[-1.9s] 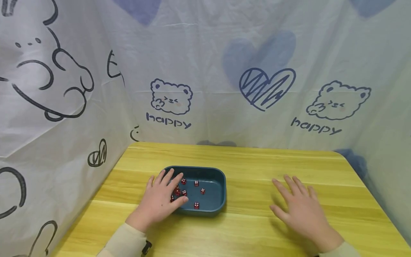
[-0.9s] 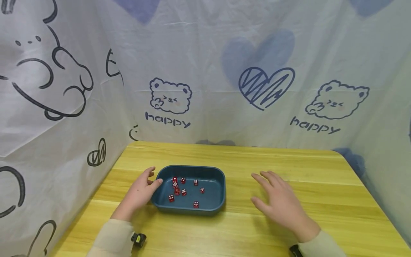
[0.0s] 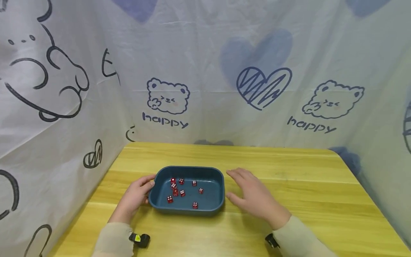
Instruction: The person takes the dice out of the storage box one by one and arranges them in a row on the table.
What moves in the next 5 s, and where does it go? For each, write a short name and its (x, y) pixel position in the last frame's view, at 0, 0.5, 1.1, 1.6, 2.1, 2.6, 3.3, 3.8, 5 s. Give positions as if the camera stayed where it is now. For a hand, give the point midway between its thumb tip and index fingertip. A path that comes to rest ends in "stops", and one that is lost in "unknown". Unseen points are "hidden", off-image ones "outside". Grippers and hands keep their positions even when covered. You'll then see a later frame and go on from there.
small red die with white pips: (201, 191) (201, 191) (201, 191) (200, 192) (200, 192) (199, 191) (196, 183) (201, 179) (220, 176)
right hand: (224, 179) (216, 181) (203, 182) (199, 185) (200, 190) (198, 188) (195, 181) (199, 178) (217, 173)

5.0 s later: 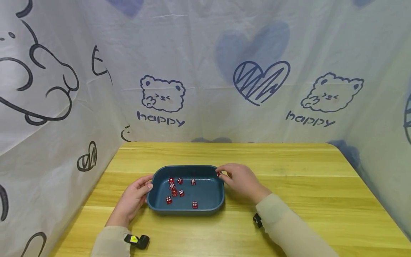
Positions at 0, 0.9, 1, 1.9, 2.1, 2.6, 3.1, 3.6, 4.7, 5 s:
small red die with white pips: (219, 174) (234, 178) (234, 180) (239, 185) stops
right hand: (216, 172) (230, 176) (231, 177) (233, 182) (233, 182) (232, 180) (229, 179) (226, 178) (211, 178) (206, 180)

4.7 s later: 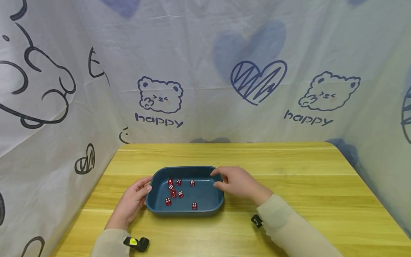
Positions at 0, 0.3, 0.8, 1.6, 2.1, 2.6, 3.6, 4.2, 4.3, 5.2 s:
small red die with white pips: (194, 206) (194, 206) (194, 206) (194, 206) (194, 206) (193, 206) (192, 203) (191, 197) (190, 197) (193, 186)
right hand: (210, 178) (205, 180) (198, 186) (193, 197) (193, 202) (193, 204) (191, 198) (189, 194) (189, 193) (191, 185)

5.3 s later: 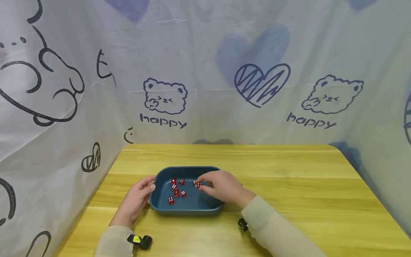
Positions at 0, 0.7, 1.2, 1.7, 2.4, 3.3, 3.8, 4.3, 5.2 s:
small red die with white pips: (198, 186) (224, 181) (239, 180) (245, 182) (245, 181) (244, 185) stops
right hand: (197, 184) (221, 179) (235, 178) (240, 179) (241, 179) (240, 182) (240, 183) (237, 180) (225, 178)

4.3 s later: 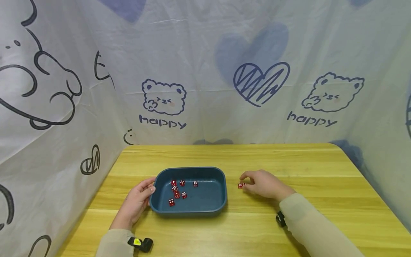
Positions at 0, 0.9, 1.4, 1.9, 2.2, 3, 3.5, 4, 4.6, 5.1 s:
right hand: (238, 181) (225, 179) (215, 181) (206, 182) (203, 182) (199, 180) (197, 180) (195, 181) stops

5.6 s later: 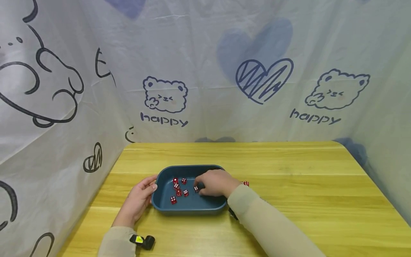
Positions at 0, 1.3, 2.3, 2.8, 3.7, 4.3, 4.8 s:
small red die with white pips: (196, 189) (195, 195) (195, 187) (194, 183) (203, 178) (216, 173) (225, 173)
right hand: (196, 187) (194, 193) (192, 185) (193, 181) (202, 176) (213, 171) (222, 171)

